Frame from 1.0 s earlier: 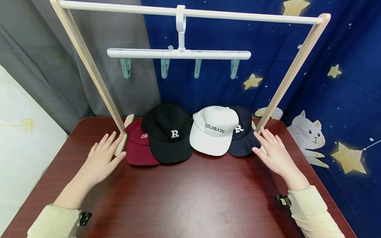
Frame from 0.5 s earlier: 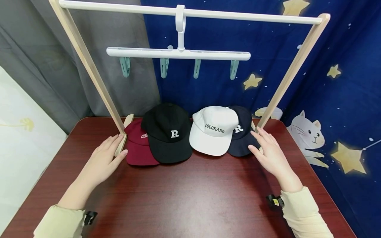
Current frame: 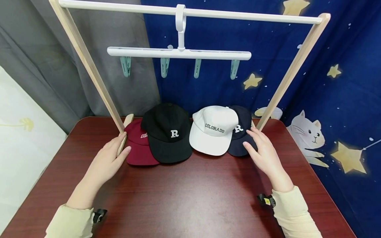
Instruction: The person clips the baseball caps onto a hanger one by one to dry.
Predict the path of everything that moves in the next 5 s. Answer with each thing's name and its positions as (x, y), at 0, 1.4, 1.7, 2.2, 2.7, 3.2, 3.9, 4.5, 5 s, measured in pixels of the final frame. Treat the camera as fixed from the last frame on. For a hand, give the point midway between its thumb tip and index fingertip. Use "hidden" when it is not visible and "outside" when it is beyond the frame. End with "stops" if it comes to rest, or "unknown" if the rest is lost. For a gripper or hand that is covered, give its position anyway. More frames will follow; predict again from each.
left hand: (124, 141) (147, 132) (152, 133) (159, 136) (168, 136) (174, 138) (181, 139) (184, 137) (186, 137)
right hand: (243, 137) (240, 136) (238, 137) (238, 138) (236, 140) (233, 141) (231, 143) (228, 142) (228, 141)

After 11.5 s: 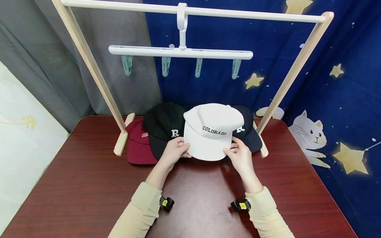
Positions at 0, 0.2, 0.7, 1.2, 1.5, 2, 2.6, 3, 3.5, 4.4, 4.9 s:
white COLORADO baseball cap: (212, 131) (210, 132) (206, 130) (203, 127) (202, 126) (200, 123) (201, 119) (200, 117) (201, 114) stops
left hand: (187, 144) (186, 146) (181, 145) (178, 145) (176, 142) (175, 139) (174, 135) (175, 133) (175, 130) stops
right hand: (225, 144) (223, 144) (220, 141) (218, 138) (217, 136) (216, 133) (215, 129) (215, 127) (215, 124) (215, 121) (220, 115)

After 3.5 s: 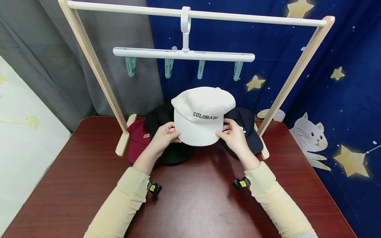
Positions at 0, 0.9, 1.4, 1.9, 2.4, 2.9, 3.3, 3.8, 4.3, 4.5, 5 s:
right hand: (217, 125) (217, 122) (221, 117) (232, 105) (232, 97) (228, 88) (224, 83) (218, 76) (211, 73) (207, 71) (203, 69)

